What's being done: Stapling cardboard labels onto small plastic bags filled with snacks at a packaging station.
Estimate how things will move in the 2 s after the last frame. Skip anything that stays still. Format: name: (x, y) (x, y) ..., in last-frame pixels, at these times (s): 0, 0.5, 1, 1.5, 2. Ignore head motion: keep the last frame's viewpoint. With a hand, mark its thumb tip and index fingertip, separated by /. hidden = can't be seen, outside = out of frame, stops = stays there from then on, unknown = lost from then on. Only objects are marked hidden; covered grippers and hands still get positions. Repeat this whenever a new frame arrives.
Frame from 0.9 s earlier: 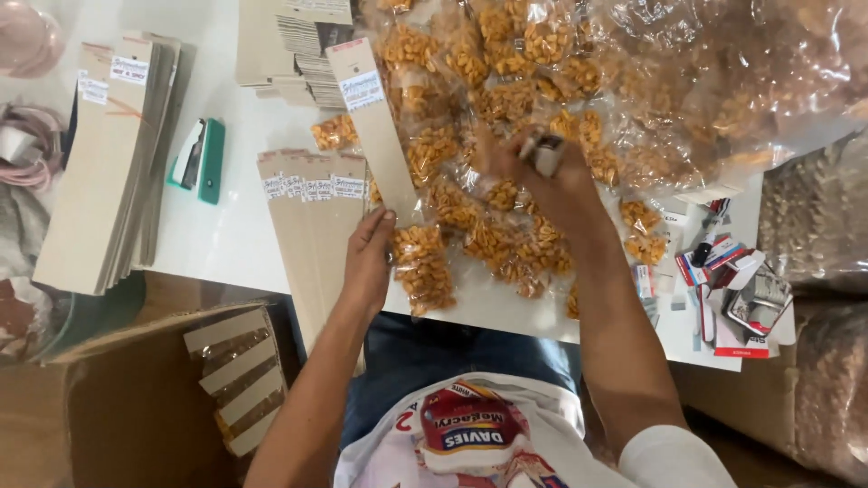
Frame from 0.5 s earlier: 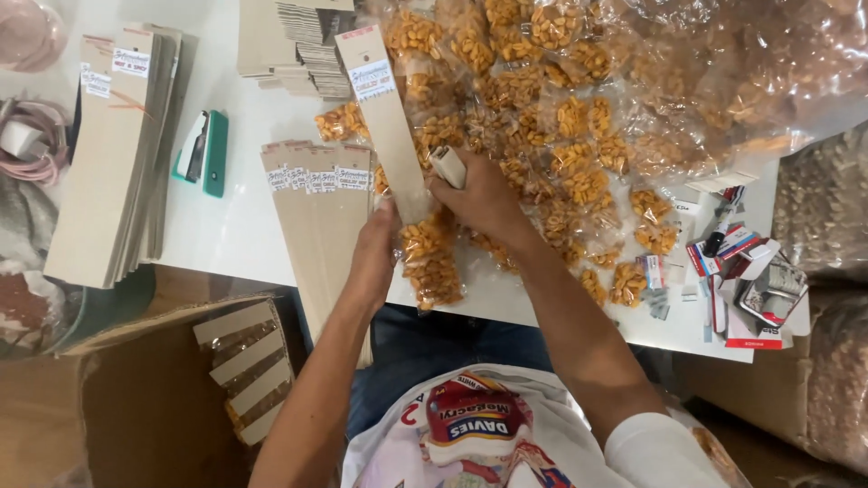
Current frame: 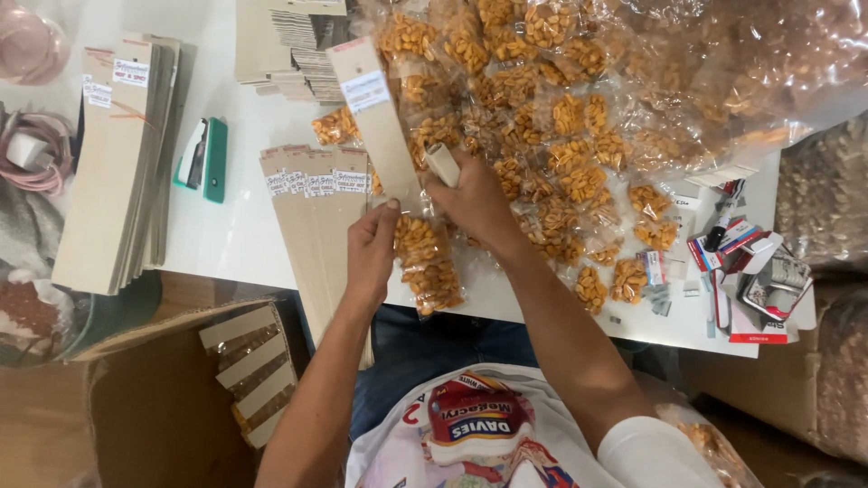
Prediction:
cardboard label strip with snack bags attached: (391, 156) (425, 169) (429, 167) (463, 182) (353, 178)
beige metal stapler: (442, 165) (444, 192) (493, 193) (533, 214) (393, 146)
left hand: (401, 198)/(417, 214) (427, 223)/(436, 232) (428, 230)/(433, 248) (466, 244)/(477, 255) (383, 219)/(384, 216)
right hand: (421, 184)/(429, 177) (438, 116)/(417, 142) (452, 255)/(455, 225) (689, 230)/(693, 213) (678, 328)/(696, 312)

